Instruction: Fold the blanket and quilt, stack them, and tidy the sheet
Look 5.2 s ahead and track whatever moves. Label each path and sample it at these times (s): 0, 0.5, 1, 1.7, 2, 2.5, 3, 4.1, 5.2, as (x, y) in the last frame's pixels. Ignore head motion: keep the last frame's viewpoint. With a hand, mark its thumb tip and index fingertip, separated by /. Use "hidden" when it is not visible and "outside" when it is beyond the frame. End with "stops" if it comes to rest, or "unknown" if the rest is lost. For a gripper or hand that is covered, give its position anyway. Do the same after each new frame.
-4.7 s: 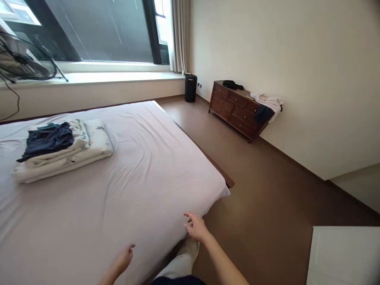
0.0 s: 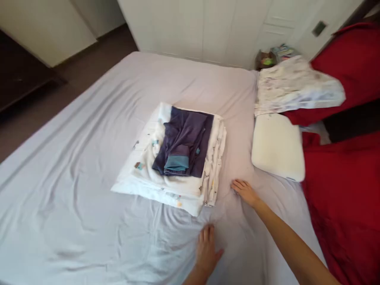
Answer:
pale lilac bed sheet: (119, 162) (133, 207) (130, 208) (158, 209) (137, 201) (115, 200) (120, 213) (166, 242) (206, 238)
left hand: (216, 248)/(213, 228) (224, 246)/(227, 242) (230, 259)/(231, 256) (244, 190)/(242, 189) (250, 199)/(247, 199) (248, 207)/(247, 204) (247, 232)/(246, 224) outside (310, 272)/(309, 260)

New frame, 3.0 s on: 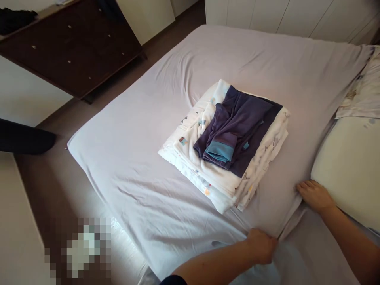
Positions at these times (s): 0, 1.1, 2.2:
pale lilac bed sheet: (160, 170) (191, 229) (244, 255)
left hand: (272, 254)/(272, 245) outside outside
right hand: (301, 188)/(298, 192) outside outside

